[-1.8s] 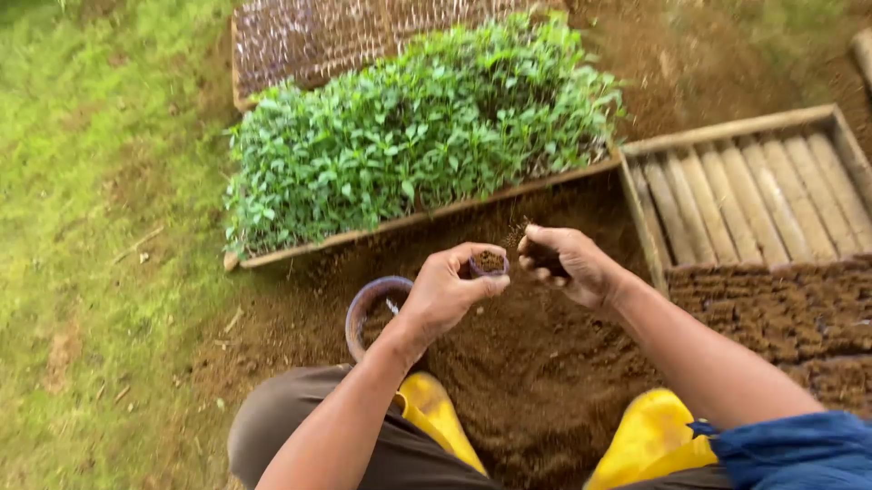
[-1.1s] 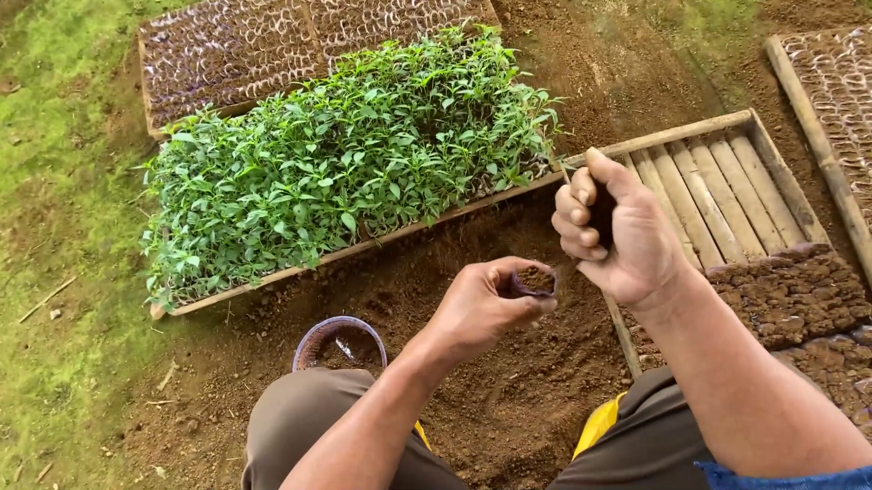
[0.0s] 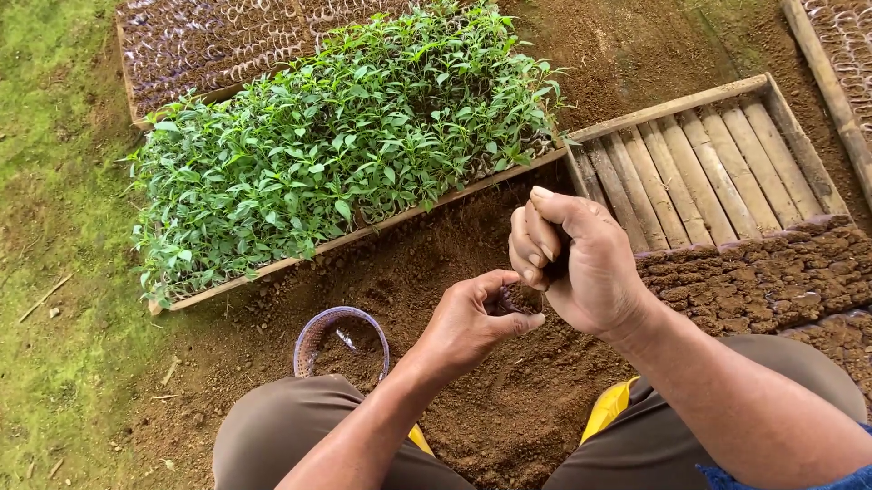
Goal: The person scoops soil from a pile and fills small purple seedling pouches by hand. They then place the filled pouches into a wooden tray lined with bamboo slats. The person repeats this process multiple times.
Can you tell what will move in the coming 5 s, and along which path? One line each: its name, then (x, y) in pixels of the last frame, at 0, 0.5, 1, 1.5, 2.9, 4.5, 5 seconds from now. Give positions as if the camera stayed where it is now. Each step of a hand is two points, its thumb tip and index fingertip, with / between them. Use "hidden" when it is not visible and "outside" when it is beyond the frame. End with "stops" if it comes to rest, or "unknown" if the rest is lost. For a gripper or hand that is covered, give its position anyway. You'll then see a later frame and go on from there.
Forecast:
small purple seedling pouch: (516, 299) (504, 297) (483, 279) (480, 276) (469, 290) (709, 213) (704, 233)
left hand: (542, 317)/(533, 282) (528, 319)/(520, 286) (503, 297)/(503, 262) (503, 294)/(498, 266) (494, 313)/(487, 298) (460, 377)/(440, 315) unknown
right hand: (537, 190)/(555, 253) (526, 227)/(466, 268) (543, 267)/(487, 270) (555, 265)/(495, 263) (567, 305)/(460, 283) (712, 218)/(710, 211) (714, 235)/(702, 226)

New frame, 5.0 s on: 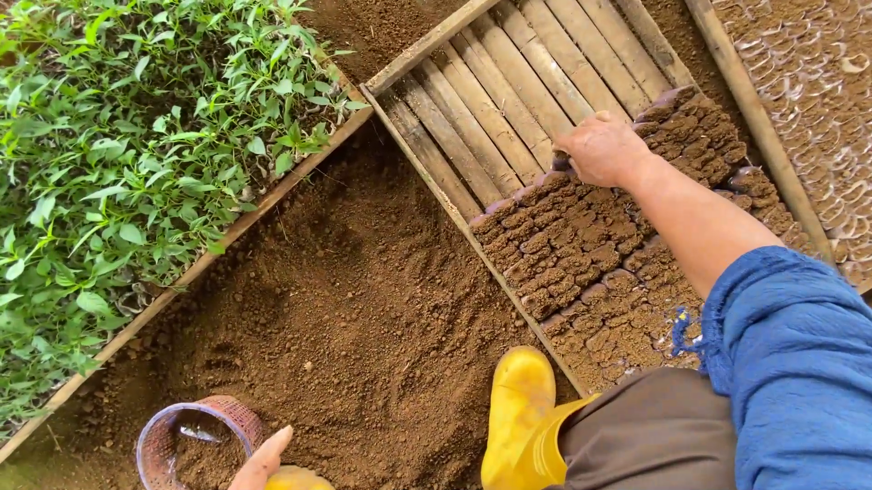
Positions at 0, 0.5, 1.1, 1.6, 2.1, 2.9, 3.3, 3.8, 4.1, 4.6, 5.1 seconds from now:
small purple seedling pouch: (199, 433) (199, 433) (199, 433) (199, 433) (199, 433) (199, 433) (205, 455) outside outside outside outside
right hand: (571, 161)/(558, 152) (604, 168)/(563, 161) (594, 114)/(599, 101) (594, 235)/(557, 142) outside (400, 416)/(369, 347) (383, 413)/(354, 342) (386, 410)/(356, 346) stops

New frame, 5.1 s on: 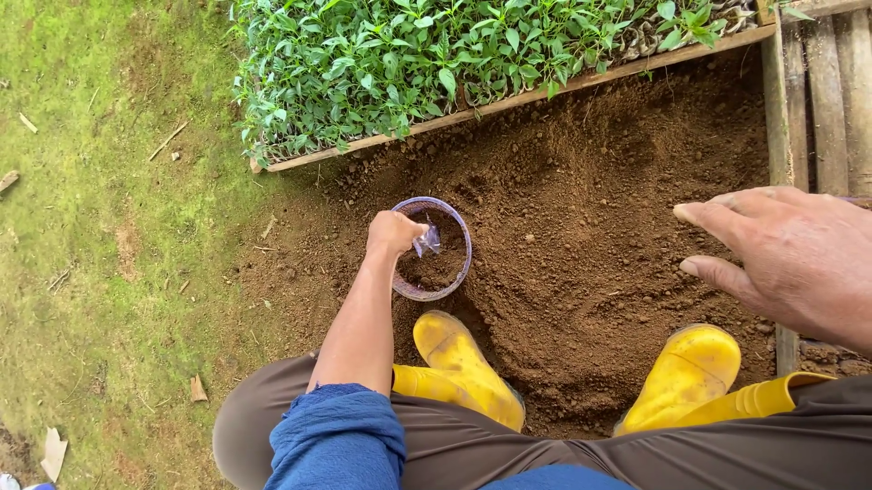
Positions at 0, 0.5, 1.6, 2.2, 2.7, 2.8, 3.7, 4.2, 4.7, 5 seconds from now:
small purple seedling pouch: (429, 238) (417, 243) (594, 226) (599, 204) (605, 205) (596, 198) (612, 181) (613, 194) stops
left hand: (426, 228)/(418, 237) (417, 214)/(403, 237) (633, 172)/(617, 210) (615, 181)/(613, 187) (610, 165)/(607, 208) (590, 162)/(587, 212) (603, 187)/(596, 177) (589, 193)/(578, 187) (614, 200)/(613, 191) (602, 199)/(611, 183)
right hand: (685, 265)/(683, 206) (685, 269)/(683, 207) (605, 214)/(605, 224) (611, 191)/(605, 199) (631, 170)/(613, 218) (637, 176)/(613, 176) (625, 181)/(614, 203) (640, 171)/(625, 189) (626, 175)/(616, 194) (630, 177)/(620, 194)

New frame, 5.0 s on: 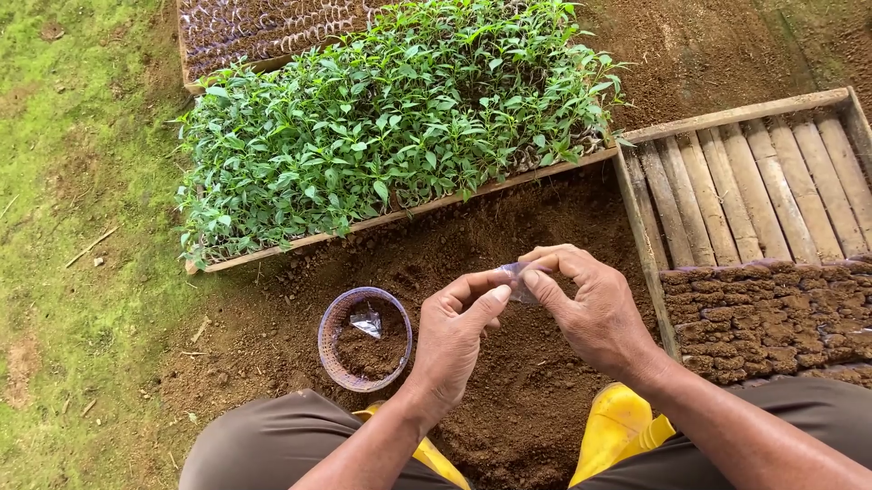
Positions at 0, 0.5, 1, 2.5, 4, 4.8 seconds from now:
small purple seedling pouch: (519, 282) (521, 276) (513, 273) (454, 262) (500, 323) (503, 322)
left hand: (509, 289)/(515, 276) (502, 297)/(516, 262) (492, 297)/(497, 255) (455, 307)/(457, 265) (493, 357)/(501, 334) (494, 360)/(499, 339)
right hand: (527, 272)/(523, 284) (536, 272)/(530, 277) (530, 256)/(521, 263) (484, 443)/(478, 413) (521, 237)/(502, 264) (519, 248)/(517, 297)

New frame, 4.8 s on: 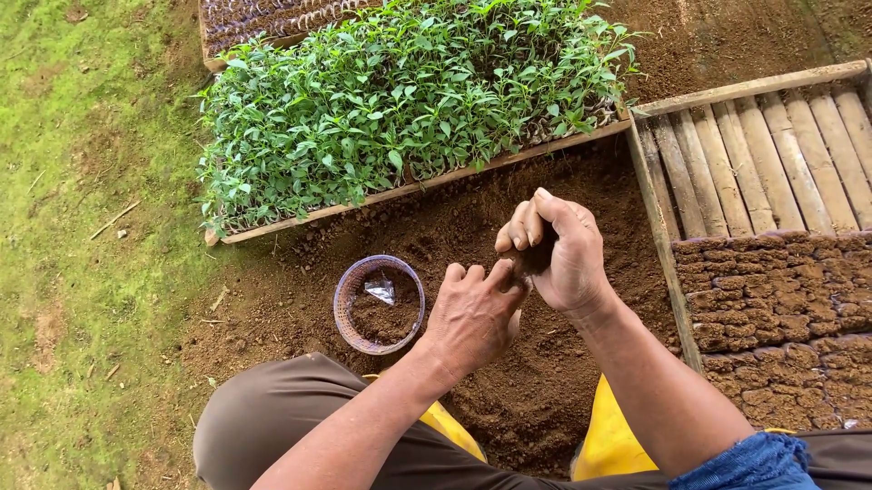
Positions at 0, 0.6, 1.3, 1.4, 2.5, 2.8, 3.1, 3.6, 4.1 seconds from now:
small purple seedling pouch: (519, 276) (517, 270) hidden hidden (484, 236) (481, 237) (478, 245) (472, 225) (504, 192)
left hand: (510, 312)/(515, 293) (511, 310)/(524, 285) (488, 276)/(492, 251) (487, 275)/(491, 251) (500, 259)/(491, 216) (504, 260)/(499, 221) (501, 267)/(493, 227) (498, 260)/(492, 217) (538, 231)/(530, 178)
right hand: (538, 193)/(535, 240) (532, 210)/(536, 261) (500, 271)/(485, 228) (492, 271)/(479, 233) (525, 243)/(480, 221) (534, 241)/(475, 233) (571, 216)/(523, 202) (715, 289)/(685, 258) (628, 303)/(613, 283)

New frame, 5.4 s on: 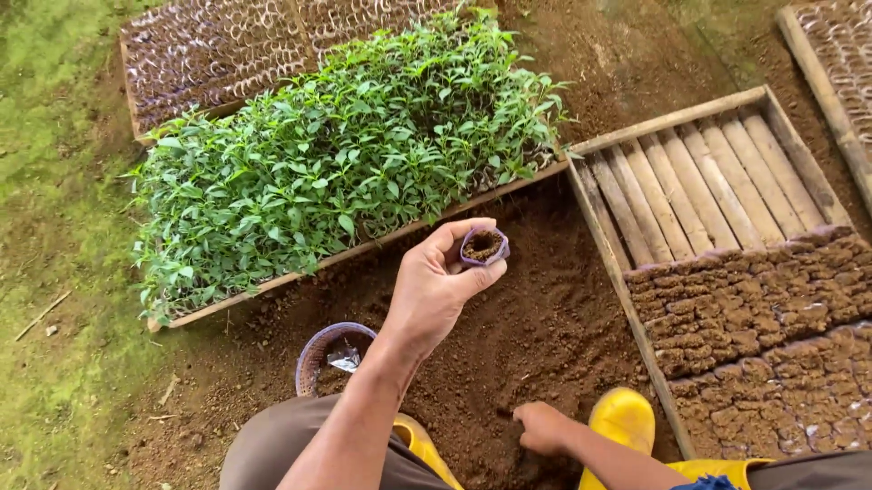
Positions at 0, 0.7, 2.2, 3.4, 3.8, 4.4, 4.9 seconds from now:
small purple seedling pouch: (484, 248) (528, 236) (555, 273) (529, 253) (522, 247) (507, 239) (500, 244)
left hand: (505, 268)/(498, 227) (558, 270)/(552, 226) (574, 302)/(566, 270) (552, 279)/(552, 242) (546, 275)/(540, 236) (531, 265)/(527, 233) (528, 263)/(531, 232)
right hand: (522, 433)/(516, 425) (625, 148)/(596, 175) (575, 153)/(573, 202) (575, 226)/(535, 215) (585, 238)/(529, 235) (595, 239)/(511, 210) (585, 249)/(499, 220)

